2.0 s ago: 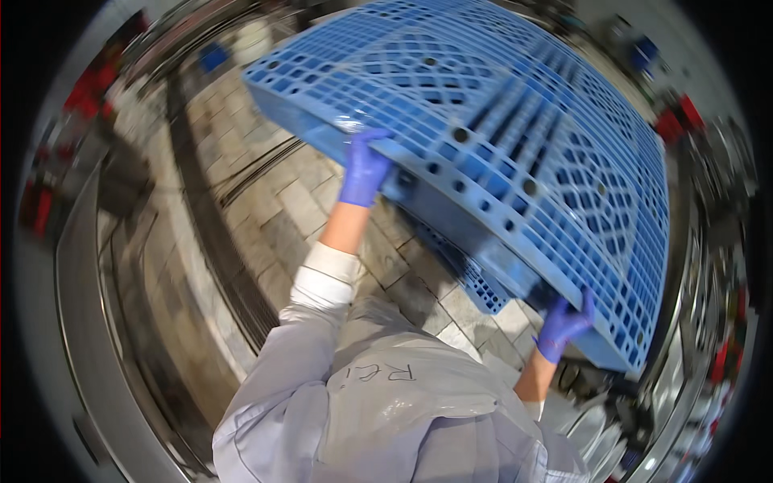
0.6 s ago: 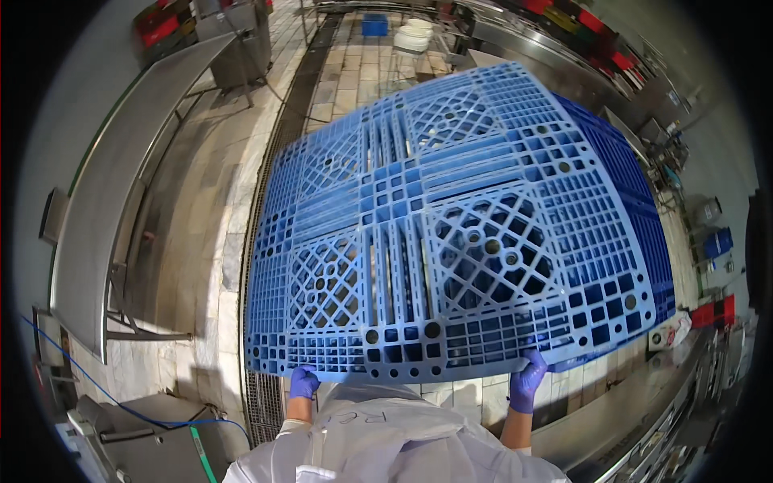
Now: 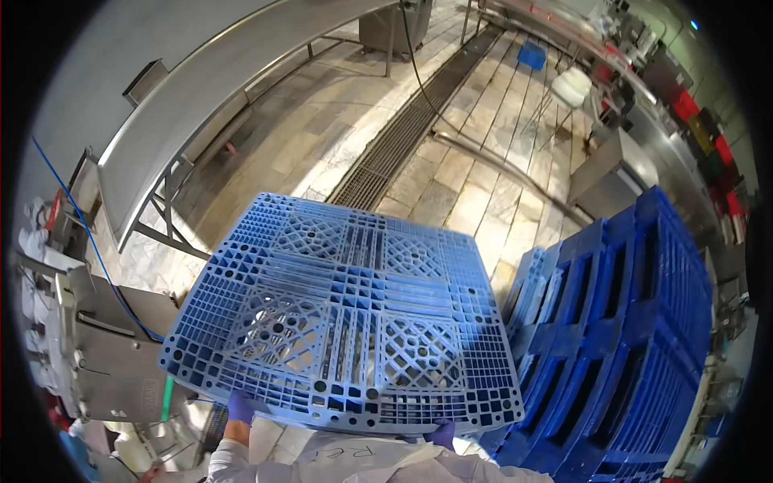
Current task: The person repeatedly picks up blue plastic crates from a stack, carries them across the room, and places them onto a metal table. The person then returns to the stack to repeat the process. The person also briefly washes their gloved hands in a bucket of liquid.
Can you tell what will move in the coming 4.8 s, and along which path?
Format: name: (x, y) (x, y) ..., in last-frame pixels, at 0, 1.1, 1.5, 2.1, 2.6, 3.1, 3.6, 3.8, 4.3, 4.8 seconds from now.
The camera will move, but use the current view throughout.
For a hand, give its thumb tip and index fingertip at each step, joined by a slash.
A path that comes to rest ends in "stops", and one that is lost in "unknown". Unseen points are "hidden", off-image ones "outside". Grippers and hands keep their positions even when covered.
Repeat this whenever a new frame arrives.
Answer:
light blue plastic lattice pallet: (356, 290) (365, 224) (294, 209) (323, 146) (382, 109) (438, 70) (457, 77) (451, 87) (481, 76) (547, 105)
left hand: (245, 382)/(251, 377) (249, 245)/(233, 227) (183, 230)/(191, 228) (140, 297)/(148, 311) (183, 284)/(187, 296) (294, 184)/(302, 212) (336, 149)/(336, 155) (363, 149)/(365, 151) (390, 149)/(384, 154) (485, 190)/(479, 186)
right hand: (443, 416)/(440, 401) (466, 136)/(463, 139) (350, 155)/(365, 163) (365, 146)/(377, 149) (442, 89)/(447, 91) (428, 128)/(454, 118) (459, 170)/(478, 170) (441, 162)/(461, 154) (448, 141)/(476, 138) (541, 157)/(550, 148)

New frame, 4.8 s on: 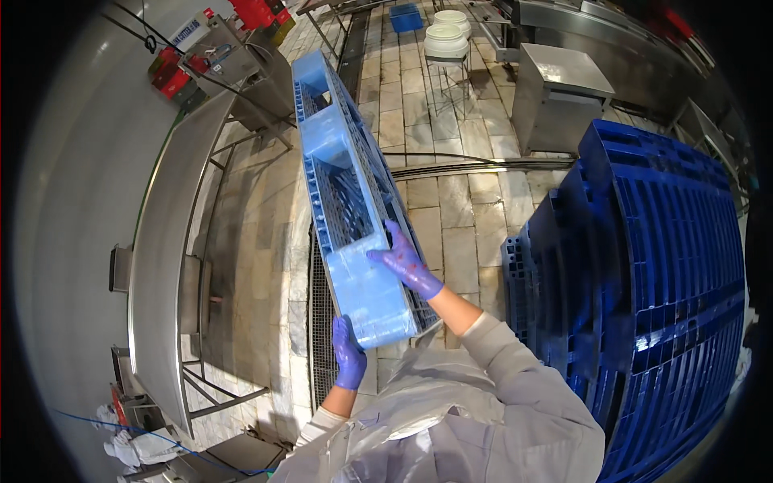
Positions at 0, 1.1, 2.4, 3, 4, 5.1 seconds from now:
light blue plastic lattice pallet: (350, 187) (383, 165) (354, 45) (341, 20) (328, 13) (303, 13)
left hand: (341, 324)/(343, 313) (368, 296)/(369, 284) (358, 75)/(365, 78) (341, 39)/(345, 42) (348, 37)/(352, 41) (307, 23)/(311, 26)
right hand: (370, 258)/(387, 223) (409, 246)/(421, 226) (393, 61)/(397, 56) (366, 29)/(368, 25) (371, 27)/(373, 25) (325, 18)/(329, 16)

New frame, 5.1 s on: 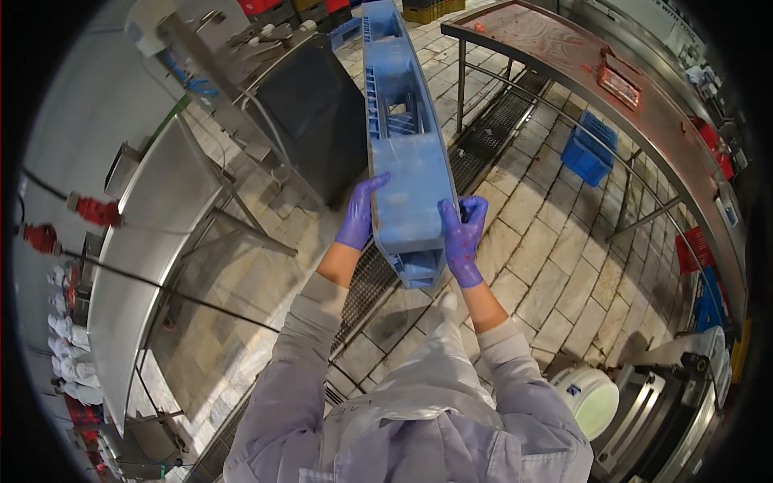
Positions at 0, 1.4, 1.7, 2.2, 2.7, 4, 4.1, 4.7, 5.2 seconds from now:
light blue plastic lattice pallet: (401, 121) outside outside outside (473, 9) stops
left hand: (385, 176)/(398, 179) outside outside outside (493, 3)/outside (473, 283)/(473, 295) (499, 284)/(503, 294) (464, 413)/(475, 412) outside
right hand: (445, 202)/(464, 200) outside outside outside (473, 57)/(476, 59) (298, 252)/(286, 255) (296, 313)/(282, 319) (294, 352)/(289, 347) (287, 368)/(287, 363)

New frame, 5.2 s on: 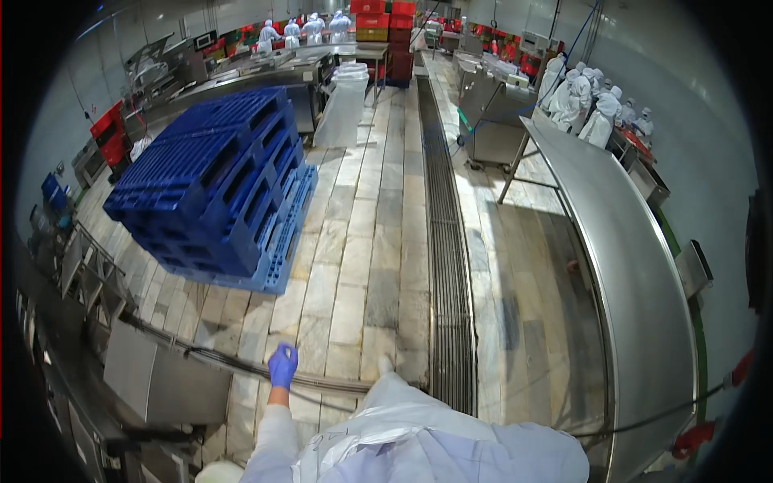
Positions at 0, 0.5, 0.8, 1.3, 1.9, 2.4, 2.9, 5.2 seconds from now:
dark blue slatted plastic pallet: (199, 147) (199, 147) (199, 147) (203, 151) (198, 154) (201, 173) (224, 188) (441, 219)
left hand: (293, 348)/(287, 348) (283, 360)/(275, 366) (246, 243)/(234, 248) (204, 178)/(205, 178) (216, 172)/(218, 170) (269, 150)/(268, 148) (337, 162)/(335, 165) (518, 218)/(517, 221)
right hand: (493, 439)/(495, 436) (393, 235)/(397, 234) (325, 186)/(338, 176) (258, 122)/(261, 123) (254, 130)/(251, 129) (265, 102)/(261, 107) (279, 106)/(272, 114) (367, 224)/(328, 223)

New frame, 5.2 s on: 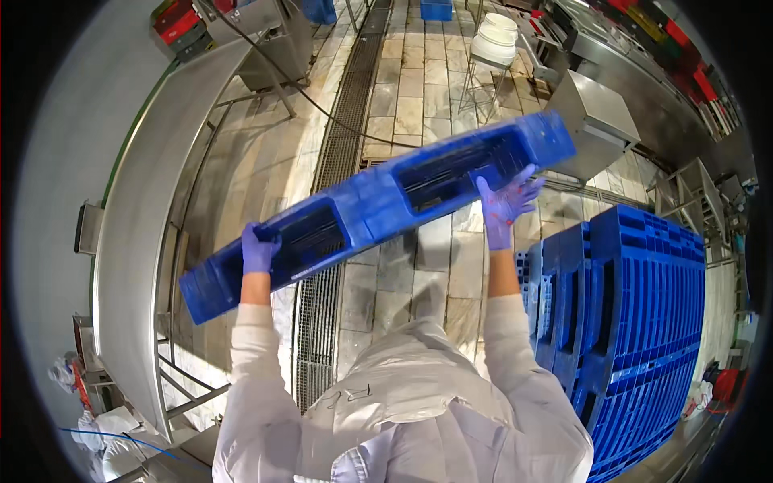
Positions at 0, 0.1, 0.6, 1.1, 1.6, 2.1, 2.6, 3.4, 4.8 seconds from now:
dark blue slatted plastic pallet: (374, 208) (371, 179) (349, 153) (354, 150) (383, 189) (360, 247) (377, 267) (423, 243) (465, 91)
left hand: (261, 222)/(264, 222) (251, 189)/(257, 191) (167, 239)/(157, 241) (187, 238)/(190, 247) (201, 282)/(204, 281) (272, 366)/(276, 368) (352, 381)/(363, 399) (451, 339)/(453, 347) (454, 159)/(459, 178)
right hand: (479, 179)/(524, 174) (462, 136)/(483, 140) (442, 112)/(447, 117) (439, 95)/(441, 100) (423, 142)/(460, 140) (371, 210)/(427, 187) (392, 301)/(410, 260) (458, 256)/(454, 260) (471, 120)/(472, 126)

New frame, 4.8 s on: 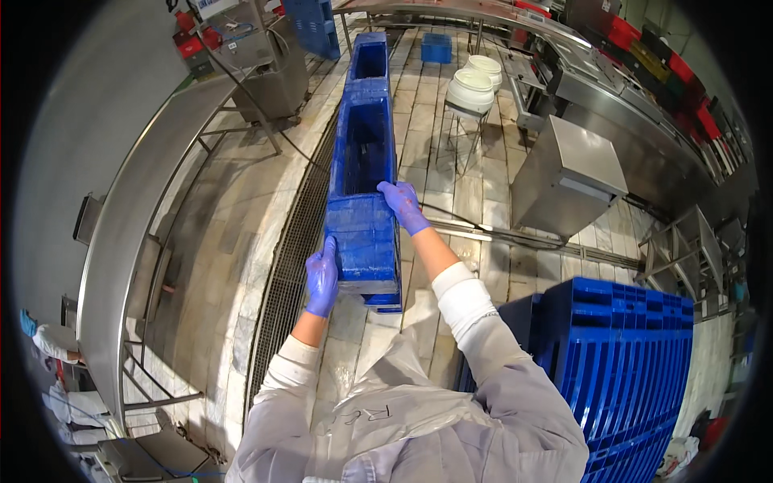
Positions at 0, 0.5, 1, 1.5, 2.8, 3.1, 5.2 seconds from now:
dark blue slatted plastic pallet: (365, 157) (381, 68) (375, 37) (363, 22) (341, 16) (328, 10) (318, 12)
left hand: (330, 239)/(343, 256) (370, 96)/(376, 112) (366, 54)/(370, 67) (364, 34)/(369, 44) (349, 24)/(353, 30) (328, 18)/(330, 26) (358, 48)/(361, 52)
right hand: (381, 186)/(387, 191) (403, 89)/(411, 90) (390, 54)/(395, 52) (384, 34)/(387, 32) (365, 24)/(369, 23) (342, 17)/(345, 16) (319, 44)/(315, 44)

